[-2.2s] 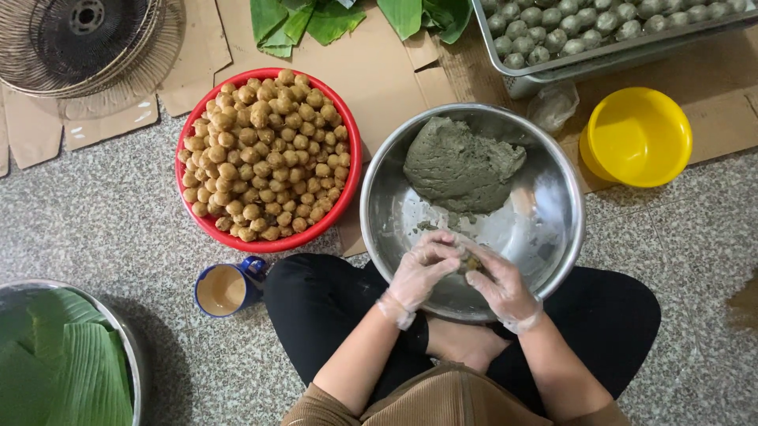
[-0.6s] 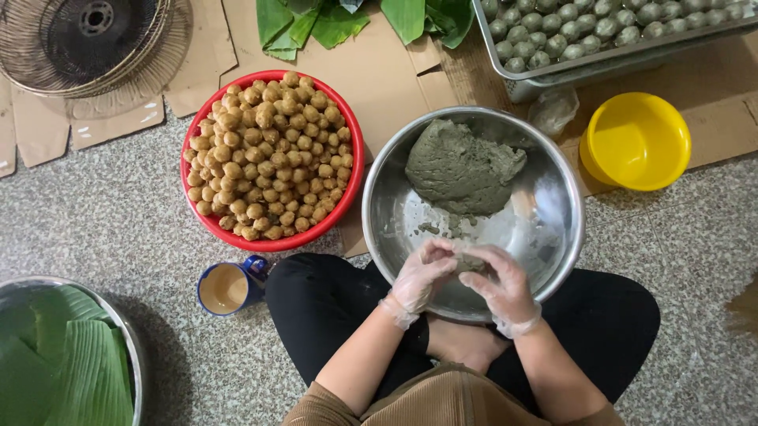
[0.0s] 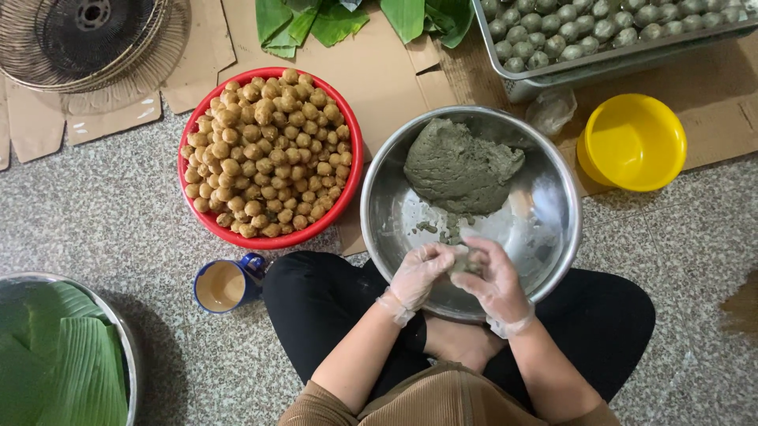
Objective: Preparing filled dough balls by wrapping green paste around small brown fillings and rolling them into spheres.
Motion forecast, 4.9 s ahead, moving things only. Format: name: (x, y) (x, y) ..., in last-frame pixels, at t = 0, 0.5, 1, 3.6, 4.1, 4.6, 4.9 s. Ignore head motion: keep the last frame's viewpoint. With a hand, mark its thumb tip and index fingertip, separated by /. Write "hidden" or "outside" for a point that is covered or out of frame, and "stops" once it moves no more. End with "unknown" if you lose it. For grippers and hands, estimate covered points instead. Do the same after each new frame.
filled green dough ball: (463, 259) (463, 262) (469, 260) hidden hidden hidden (477, 272)
left hand: (452, 253)/(453, 255) (450, 246)/(452, 241) (458, 257)/(458, 243) (468, 207)/(464, 187) unknown
right hand: (447, 275)/(456, 249) (442, 285)/(453, 246) (460, 262)/(466, 258) unknown

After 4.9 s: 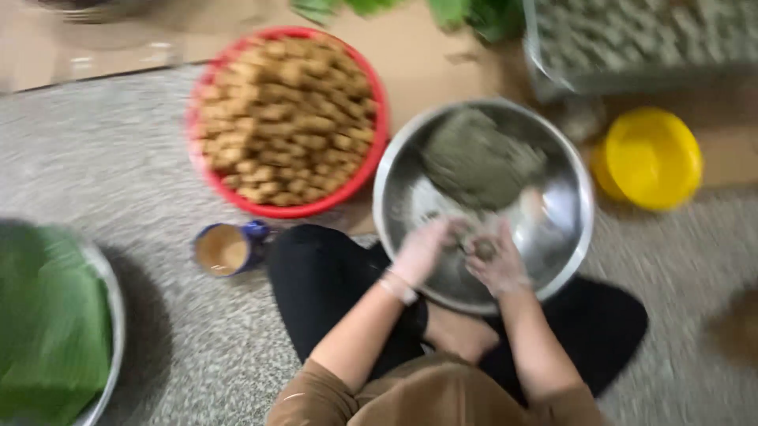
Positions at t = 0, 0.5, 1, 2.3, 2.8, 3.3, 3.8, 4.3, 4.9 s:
filled green dough ball: (483, 248) (512, 212) (622, 6) hidden hidden hidden hidden hidden hidden
small piece of green dough: hidden hidden (480, 236) (468, 243) (462, 251) (476, 232) hidden hidden hidden
left hand: (456, 235)/(466, 227) (438, 201)/(447, 206) (434, 204)/(440, 208) (446, 213)/(445, 216) (459, 229)/(457, 247) (432, 201)/(441, 207) (376, 240)/(443, 188) (423, 216)/(455, 205) (389, 236)/(433, 188)
right hand: (506, 222)/(476, 241) (538, 180)/(505, 200) outside (466, 264)/(481, 234) (440, 265)/(449, 237) (452, 243)/(471, 219) (425, 218)/(455, 169) (439, 189)/(471, 139) (395, 252)/(419, 185)

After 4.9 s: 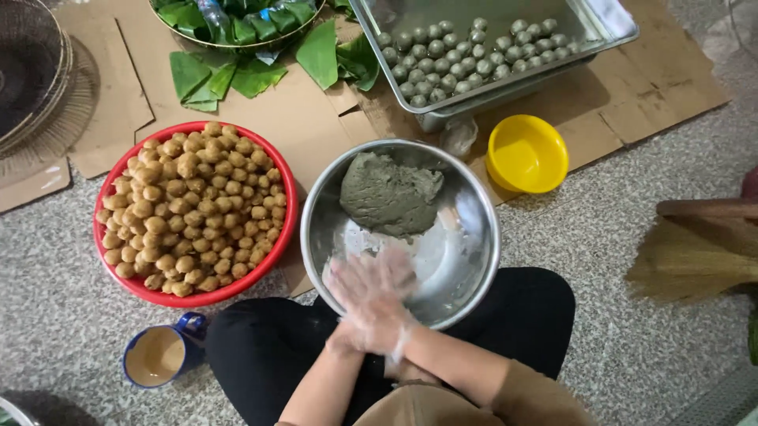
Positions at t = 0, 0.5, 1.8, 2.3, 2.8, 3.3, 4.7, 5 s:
small piece of green dough: hidden hidden hidden hidden hidden (375, 250) (397, 267) (399, 270)
left hand: (328, 299)/(357, 244) (387, 261)/(393, 259) (403, 283)/(381, 249) (376, 246)/(379, 242) (381, 244)/(380, 238) (378, 252)/(385, 248) (402, 283)/(398, 266) (401, 283)/(400, 276)
right hand: (339, 313)/(343, 246) (389, 247)/(383, 242) (390, 254)/(387, 262) (267, 255)/(270, 245) (257, 262)/(264, 240) (384, 269)/(386, 246) (399, 283)/(395, 269) (410, 271)/(409, 261)

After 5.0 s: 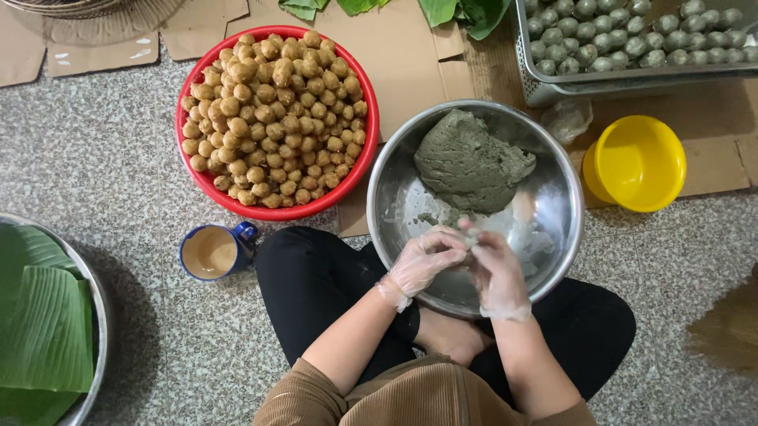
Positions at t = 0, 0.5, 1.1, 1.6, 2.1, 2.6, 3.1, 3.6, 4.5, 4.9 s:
small piece of green dough: (468, 243) (470, 252) (469, 254) (467, 255) (464, 245) (460, 249) (450, 257) (464, 255) (459, 258) (460, 251)
left hand: (466, 257)/(465, 249) (459, 244)/(468, 235) (457, 241)/(463, 235) (459, 244)/(465, 238) (453, 236)/(467, 229) (447, 230)/(467, 233) (436, 218)/(464, 264) (455, 242)/(461, 257) (470, 276)/(464, 249) (465, 254)/(470, 237)
right hand: (478, 247)/(479, 236) (457, 263)/(471, 244) (455, 261)/(468, 244) (457, 257)/(471, 250) (474, 247)/(476, 240) (476, 249)/(471, 234) (449, 274)/(460, 227) (447, 265)/(455, 233) (468, 265)/(465, 246) (459, 264)/(473, 239)

